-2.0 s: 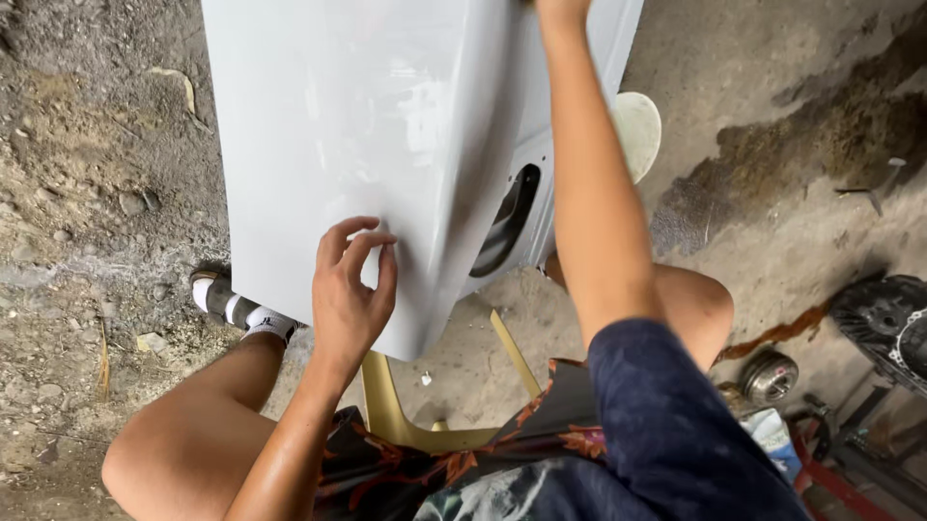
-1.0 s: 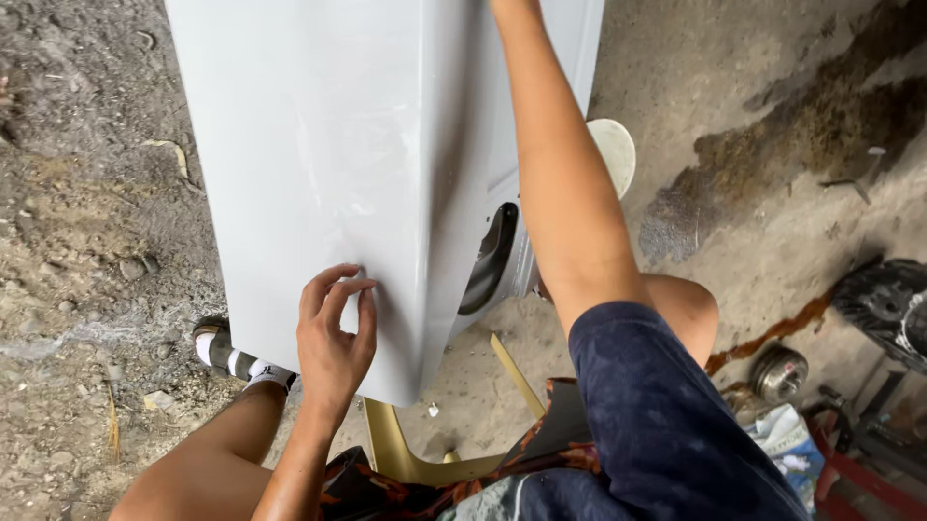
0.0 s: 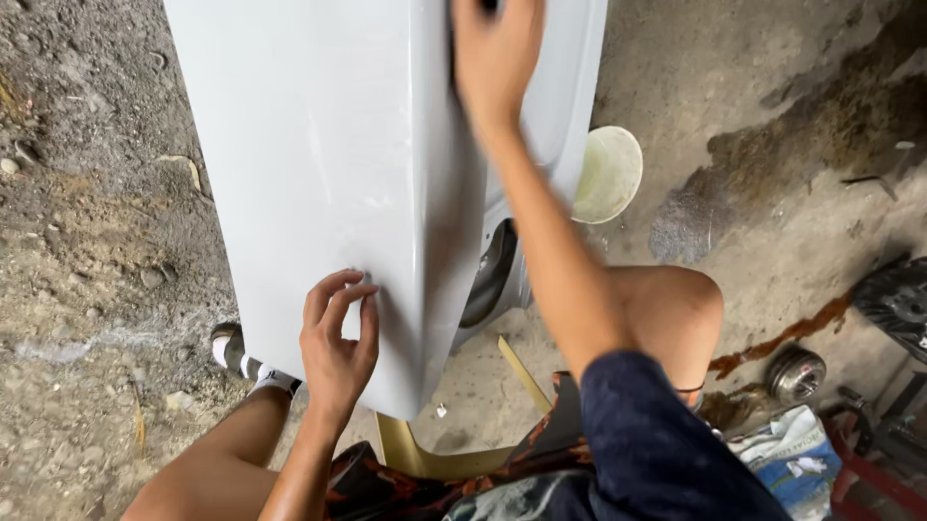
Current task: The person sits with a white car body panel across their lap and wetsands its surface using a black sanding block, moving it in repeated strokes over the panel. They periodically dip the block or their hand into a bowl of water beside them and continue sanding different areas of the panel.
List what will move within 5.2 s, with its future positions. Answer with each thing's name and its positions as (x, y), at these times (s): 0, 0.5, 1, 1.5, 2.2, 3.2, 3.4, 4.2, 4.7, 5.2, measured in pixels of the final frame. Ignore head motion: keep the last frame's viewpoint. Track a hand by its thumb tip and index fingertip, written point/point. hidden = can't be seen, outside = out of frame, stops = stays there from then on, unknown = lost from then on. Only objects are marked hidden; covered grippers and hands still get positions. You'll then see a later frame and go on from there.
black sanding block with yellow core: (472, 32) (449, 161) (430, 289) (407, 362) (447, 230) (413, 401) (418, 404) (397, 456) (364, 414) (368, 402)
left hand: (368, 301)/(370, 289) (363, 283)/(368, 271) (346, 320)/(344, 306) (309, 387)/(312, 379) (401, 517)/(396, 505) (413, 454)/(413, 440) (415, 458)/(408, 444) (375, 455)/(333, 439) (324, 423)/(269, 407) (345, 413)/(286, 400)
right hand: (463, 6)/outside (443, 149)/(463, 132) (424, 265)/(444, 252) (383, 350)/(406, 326) (442, 196)/(464, 192) (388, 401)/(400, 334) (395, 415)/(402, 346) (377, 458)/(395, 415) (385, 410)/(394, 364) (368, 432)/(380, 348)

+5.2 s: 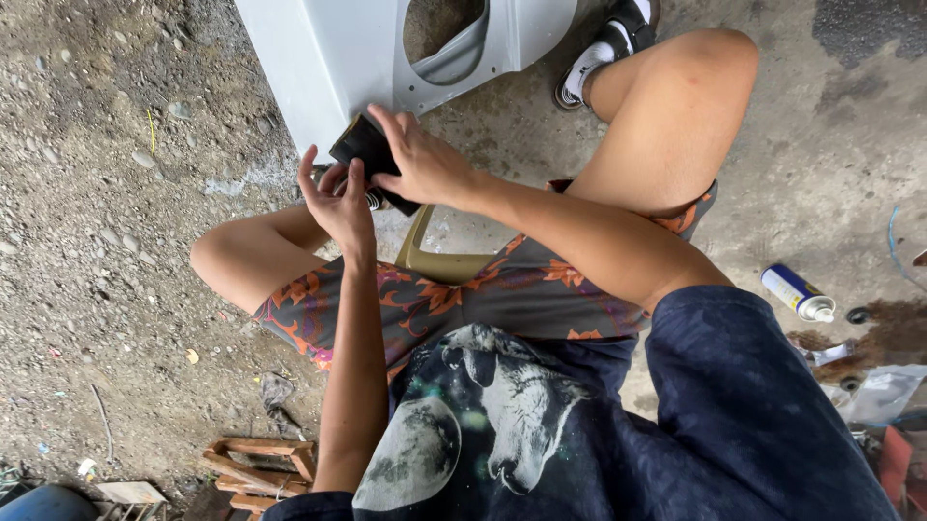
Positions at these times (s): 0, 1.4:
black sanding block with yellow core: (377, 161) (367, 114)
left hand: (357, 163)/(315, 148) (260, 72)/(243, 58)
right hand: (378, 184)/(379, 115) (350, 82)/(366, 55)

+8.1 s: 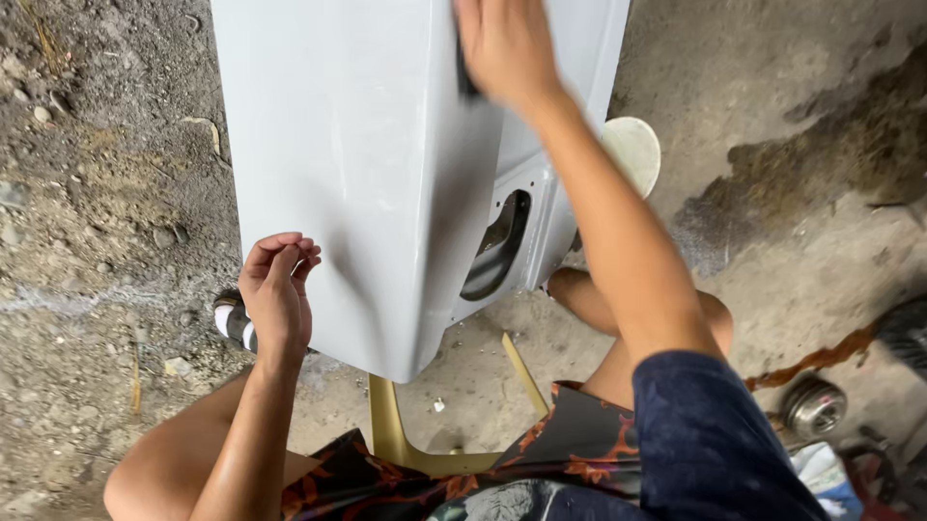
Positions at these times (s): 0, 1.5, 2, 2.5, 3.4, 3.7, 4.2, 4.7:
black sanding block with yellow core: (475, 36) hidden outside hidden hidden (599, 166) (592, 145) (494, 202)
left hand: (291, 245)/(295, 239) (286, 232)/(290, 225) (292, 223)/(295, 217) (297, 219)/(301, 214) (345, 277)/(360, 272) (448, 316)/(465, 311) (533, 304)/(551, 299) (387, 337)/(399, 318)

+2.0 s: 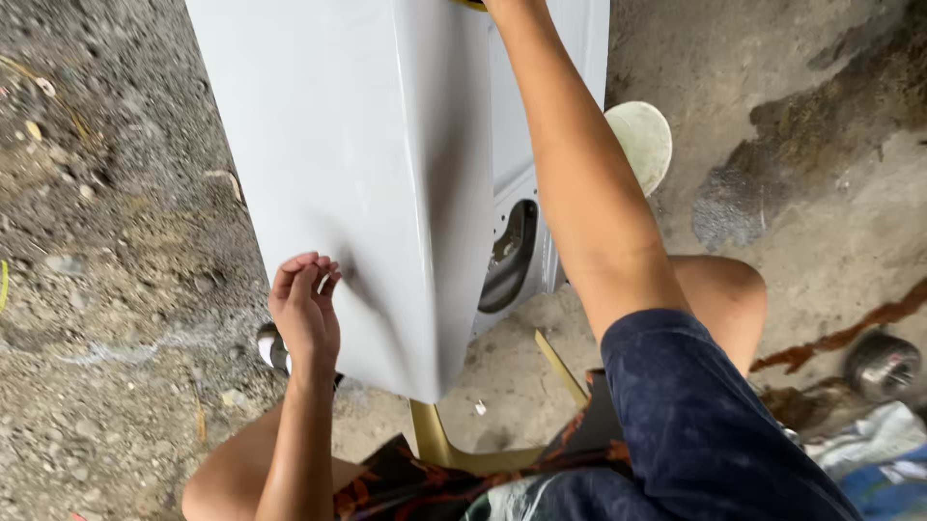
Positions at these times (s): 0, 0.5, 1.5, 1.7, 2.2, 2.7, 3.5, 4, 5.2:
black sanding block with yellow core: (469, 3) hidden hidden (596, 163) (587, 144) (495, 218) (463, 16) (457, 26) (465, 212)
left hand: (308, 265)/(310, 260) (313, 261)/(315, 256) (363, 311)/(376, 305) (466, 335)/(481, 329) (545, 315)/(563, 308) (407, 366)/(416, 348) (409, 276)/(417, 252) (389, 276)/(395, 251) (384, 320)/(387, 303)

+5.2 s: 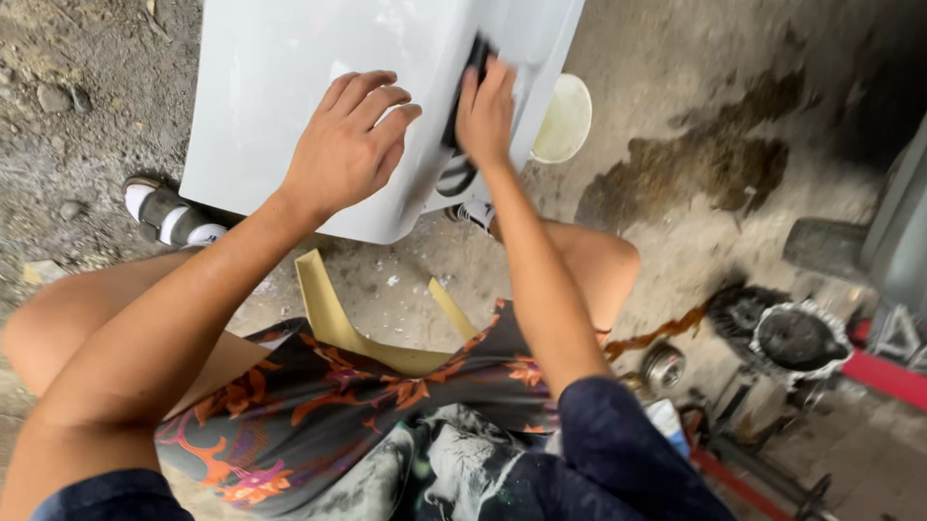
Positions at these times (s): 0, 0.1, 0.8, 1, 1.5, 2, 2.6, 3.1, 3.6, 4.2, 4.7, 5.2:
black sanding block with yellow core: (469, 91) (478, 74) (407, 224) (449, 158) (419, 219) (400, 254) (454, 151) hidden hidden (453, 60) (464, 14) outside
left hand: (394, 139)/(412, 113) (393, 141)/(412, 116) (402, 146)/(425, 127) (402, 152)/(425, 134) (391, 155)/(414, 140) (383, 159)/(408, 143) (382, 150)/(400, 136) (382, 148)/(402, 130) (394, 154)/(404, 132) (398, 121)/(417, 95) (401, 101)/(422, 66) (403, 108)/(428, 70)
right hand: (460, 76)/(479, 61) (466, 67)/(485, 53) (415, 192)/(440, 173) (442, 162)/(458, 154) (421, 206)/(442, 187) (410, 223)/(434, 205) (457, 145)/(472, 137) unknown

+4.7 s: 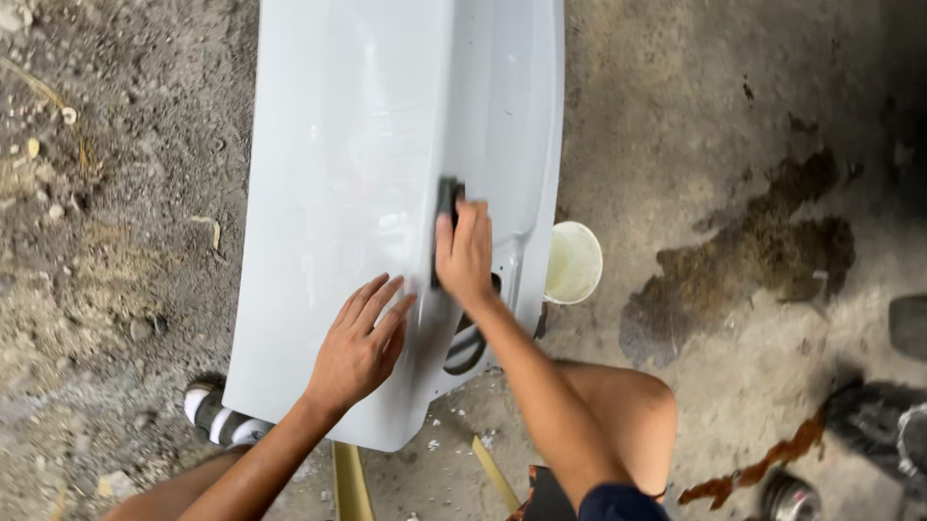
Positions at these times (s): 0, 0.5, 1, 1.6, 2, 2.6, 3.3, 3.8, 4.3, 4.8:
black sanding block with yellow core: (449, 232) (455, 219) (465, 150) (481, 103) (482, 87) (454, 94) (471, 101) (446, 214) (419, 282) (420, 316)
left hand: (396, 324)/(409, 297) (401, 325)/(416, 294) (396, 323)/(412, 295) (387, 315)/(404, 289) (376, 313)/(390, 286) (372, 314)/(386, 287) (378, 297)/(390, 273) (390, 313)/(405, 292) (478, 443)/(492, 418) (404, 477)/(402, 456)
right hand: (447, 210)/(460, 196) (450, 199)/(465, 181) (457, 144)/(470, 132) (471, 98)/(486, 88) (475, 70)/(491, 48) (456, 68)/(472, 52) (460, 91)/(477, 80) (437, 209)/(454, 193) (403, 279)/(424, 260) (393, 330)/(413, 310)

